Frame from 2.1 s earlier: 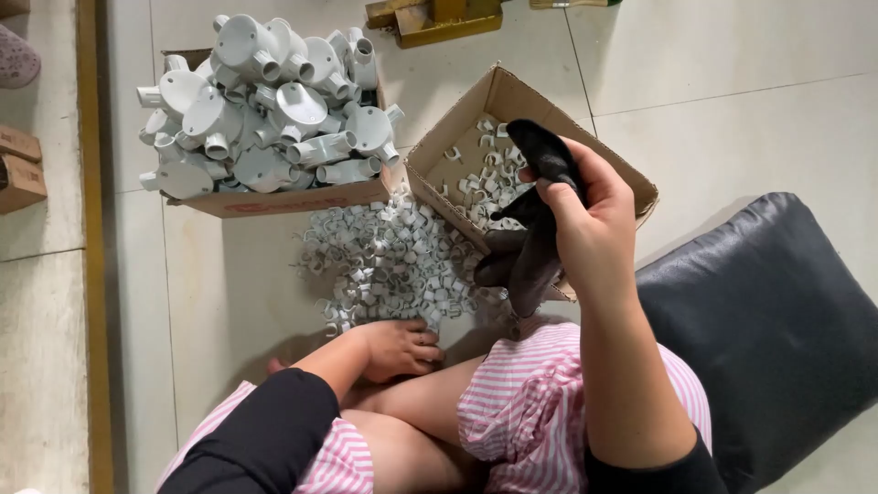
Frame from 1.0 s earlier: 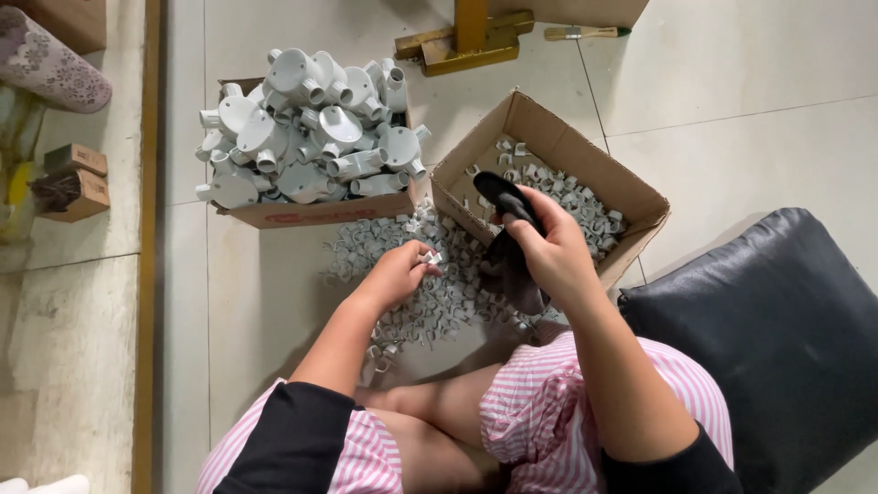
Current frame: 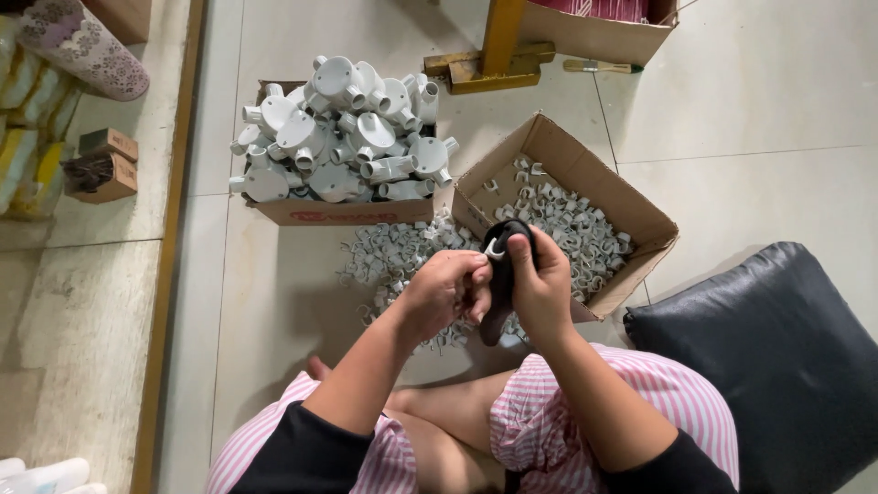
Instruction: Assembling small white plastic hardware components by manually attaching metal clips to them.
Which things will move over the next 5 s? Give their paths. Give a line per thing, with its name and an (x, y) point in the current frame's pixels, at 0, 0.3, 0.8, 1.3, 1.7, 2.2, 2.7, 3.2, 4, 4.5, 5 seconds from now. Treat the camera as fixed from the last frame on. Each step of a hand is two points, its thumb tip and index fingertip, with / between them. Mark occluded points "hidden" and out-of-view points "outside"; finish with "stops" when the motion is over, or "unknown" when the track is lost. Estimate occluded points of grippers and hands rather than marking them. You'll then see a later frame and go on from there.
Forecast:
black and yellow cloth: (501, 279) (509, 267) (527, 265) (535, 279) (692, 233) (697, 254) (649, 246) (612, 251) (575, 271) (556, 274) (548, 266)
small white plastic clip: (494, 250) (477, 242) (495, 254) (512, 240) (548, 229) hidden hidden hidden hidden hidden hidden
left hand: (484, 256)/(479, 278) (467, 251)/(464, 270) (486, 271)/(482, 286) (509, 257)/(510, 280) (554, 249)/(532, 225) (567, 354)/(563, 355) (553, 353)/(550, 358) (555, 340)/(552, 349) (510, 352)/(518, 342) (486, 375)/(499, 373) (523, 359)/(507, 356)
right hand: (517, 235)/(507, 243) (531, 234)/(510, 231) (548, 203)/(530, 217) (521, 219)/(553, 237) (847, 212)/(777, 211) (848, 219)/(792, 217) (773, 198)/(722, 206) (706, 188)/(656, 203) (621, 203)/(604, 237) (594, 206)/(578, 239) (581, 202)/(565, 231)

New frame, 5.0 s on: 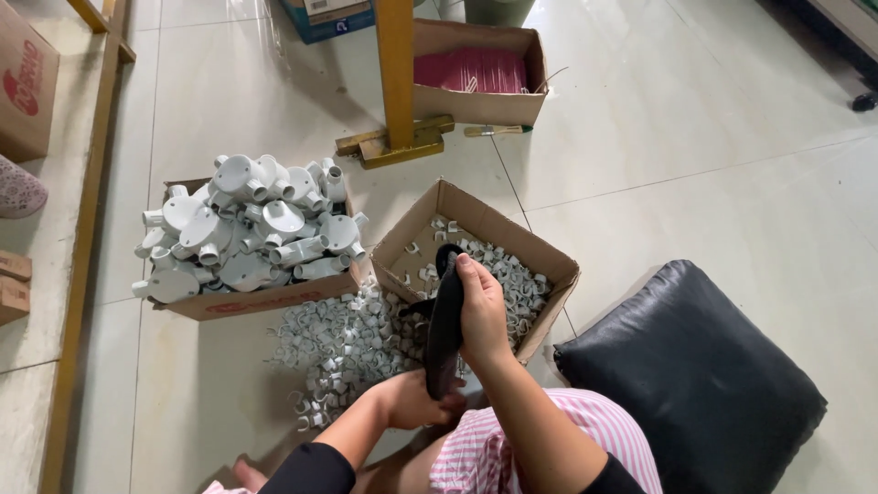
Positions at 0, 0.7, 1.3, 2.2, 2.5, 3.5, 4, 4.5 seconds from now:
black and yellow cloth: (443, 320) (448, 325) (394, 360) (407, 359) (408, 366) (424, 344) (416, 382) (414, 386)
small white plastic clip: hidden hidden (387, 308) (388, 326) (388, 322) (372, 298) (407, 337) (397, 319)
left hand: (454, 413)/(438, 413) (403, 368)/(410, 370) (373, 310)/(374, 302) (385, 322)/(385, 332) (384, 325)/(383, 330) (367, 296)/(369, 313) (408, 343)/(400, 346) (396, 325)/(385, 327)
right hand: (462, 256)/(453, 284) (463, 261)/(444, 274) (394, 317)/(376, 305) (395, 347)/(411, 346) (390, 348)/(414, 353) (417, 301)/(417, 291) (406, 307)/(395, 318) (411, 295)/(402, 338)

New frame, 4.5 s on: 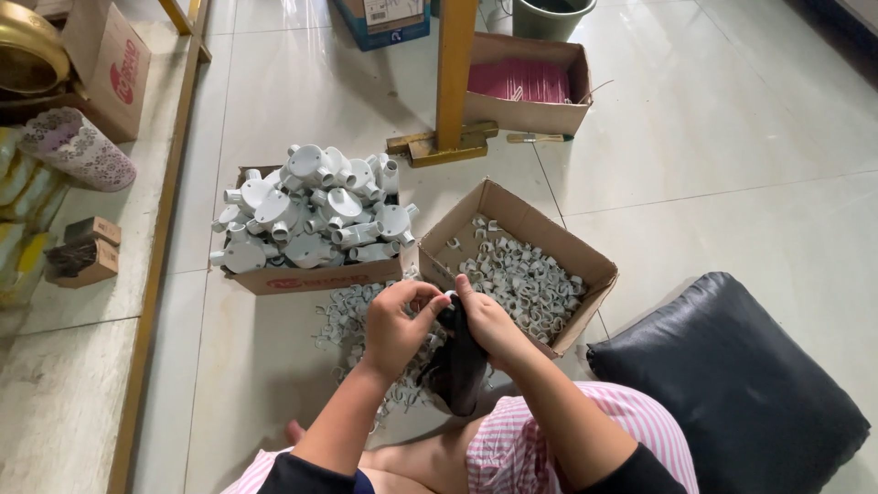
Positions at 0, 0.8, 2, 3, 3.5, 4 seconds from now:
black and yellow cloth: (460, 360) (488, 321) (439, 323) (452, 321) (457, 314) (604, 282)
small white plastic clip: (450, 295) (478, 255) hidden hidden hidden hidden
small white plastic clip: hidden hidden hidden (445, 287) (468, 284) (492, 281)
left hand: (451, 298)/(441, 299) (408, 334)/(410, 324) (433, 291)/(445, 304) (459, 301)/(448, 290) (452, 311)/(444, 293) (488, 288)/(489, 284)
right hand: (461, 276)/(450, 315) (479, 262)/(488, 268) (429, 304)/(438, 282) (461, 280)/(447, 291) (460, 287)/(453, 292) (658, 219)/(618, 218)

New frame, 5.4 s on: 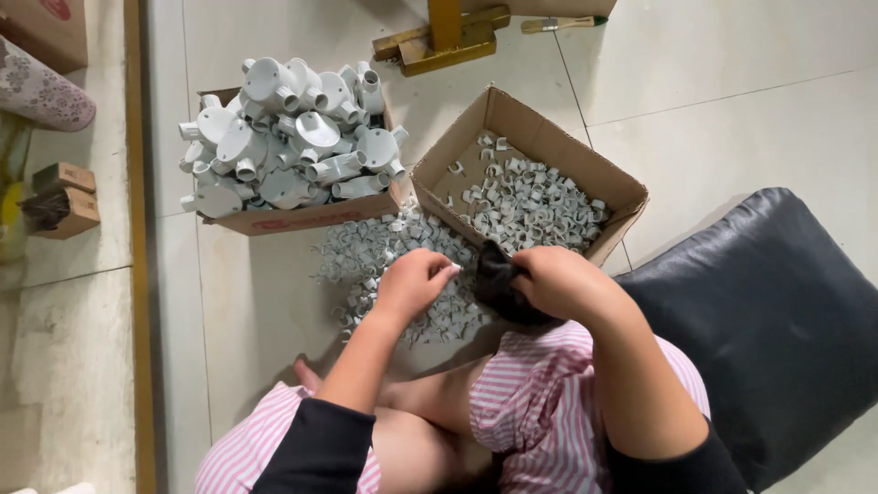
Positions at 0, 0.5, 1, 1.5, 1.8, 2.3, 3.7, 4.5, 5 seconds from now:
black and yellow cloth: (503, 285) (479, 314) (474, 317) (460, 335) (471, 328) (469, 337) (488, 363) (472, 327) (441, 363)
small white plastic clip: (453, 269) (465, 296) (485, 339) (466, 320) hidden hidden hidden hidden hidden
small white plastic clip: hidden hidden hidden hidden hidden hidden hidden (442, 313) (427, 334)
left hand: (454, 272)/(454, 271) (466, 314)/(478, 310) (477, 343)/(479, 346) (447, 335)/(454, 316) (447, 345)/(465, 314) (446, 353)/(462, 308) (488, 307)/(487, 301) (435, 304)/(433, 287) (427, 322)/(419, 315)
right hand: (518, 284)/(515, 281) (496, 309)/(465, 301) (509, 303)/(481, 311) (476, 331)/(458, 310) (471, 341)/(466, 316) (462, 339)/(459, 333) (514, 310)/(488, 315) (464, 320)/(451, 297) (428, 341)/(454, 350)

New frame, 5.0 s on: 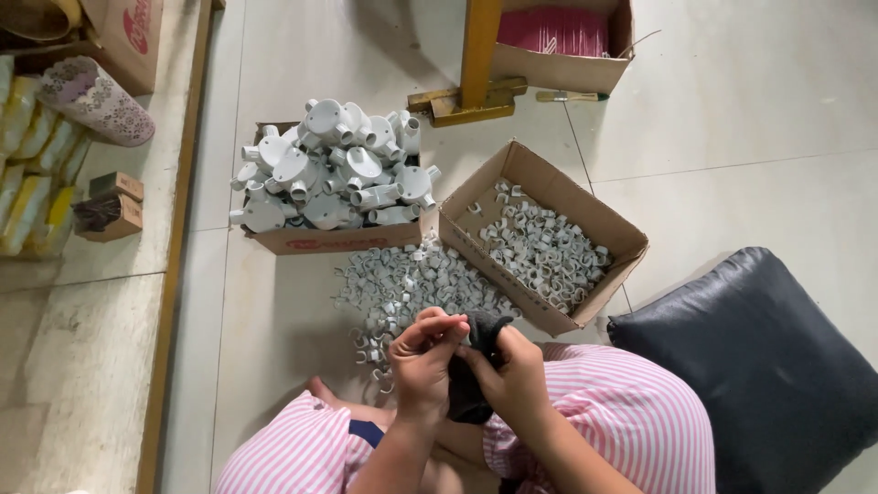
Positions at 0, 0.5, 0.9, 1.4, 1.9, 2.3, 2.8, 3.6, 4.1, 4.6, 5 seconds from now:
black and yellow cloth: (473, 368) (483, 347) (481, 355) (487, 349) (480, 337) (496, 339) (499, 323) (492, 339) (491, 334) (488, 351) (601, 317)
small white plastic clip: (464, 339) (470, 323) (469, 337) (487, 334) (473, 330) (495, 327) (493, 337) (481, 327) (463, 332) (486, 286) (503, 250)
left hand: (465, 328)/(458, 320) (462, 327)/(453, 322) (471, 341)/(461, 341) (486, 339)/(480, 340) (471, 338)/(474, 333) (483, 346)/(498, 335) (503, 351)/(479, 353) (459, 327)/(457, 365) (442, 327)/(442, 360) (473, 352)/(470, 369) (504, 259)/(502, 280)
right hand: (463, 347)/(486, 357) (473, 342)/(482, 320) (481, 348)/(475, 340) (491, 332)/(481, 338) (483, 340)/(476, 324) (497, 328)/(489, 310) (498, 331)/(505, 332) (493, 347)/(508, 343) (493, 352)/(495, 338) (491, 351)/(492, 352) (670, 278)/(650, 268)

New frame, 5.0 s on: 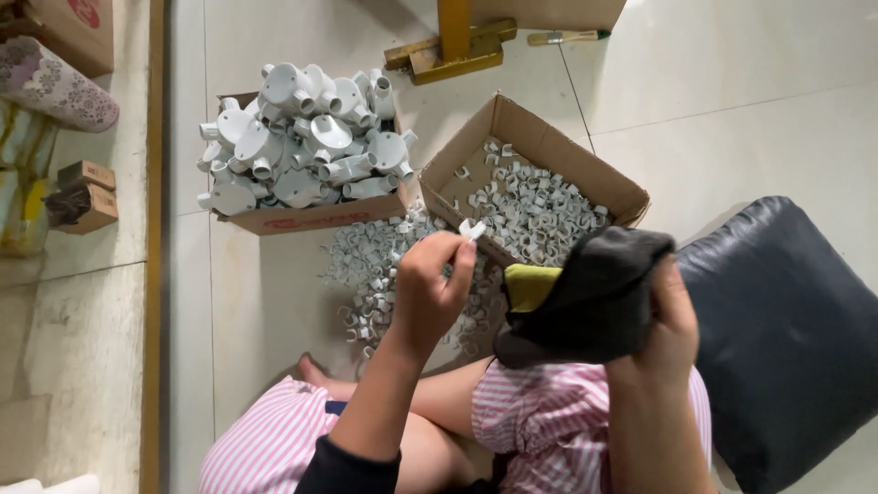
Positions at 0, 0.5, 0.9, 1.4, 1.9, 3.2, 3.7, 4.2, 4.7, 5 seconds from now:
black and yellow cloth: (583, 299) (593, 277) (521, 317) (515, 309) (481, 293) (483, 271) (482, 284) (486, 268) (523, 301) (528, 285)
small white plastic clip: hidden hidden hidden (453, 270) (462, 268) (454, 251) (470, 259) (449, 242) (491, 234) hidden
left hand: (472, 240)/(472, 262) (467, 331)/(462, 322) (488, 326)/(489, 327) (451, 278)/(455, 274) (461, 274)/(459, 260) (442, 256)/(451, 271) (455, 258)/(461, 281) (436, 245)/(447, 270) (490, 248)/(484, 250) (474, 257)/(468, 257)
right hand: (660, 253)/(638, 242) (621, 228)/(609, 225) (497, 292)/(509, 296) (487, 270)/(493, 275) (468, 270)/(459, 258) (482, 231)/(464, 231) (472, 266)/(464, 254) (497, 238)/(485, 239) (528, 295)/(537, 296) (531, 253)/(533, 263)

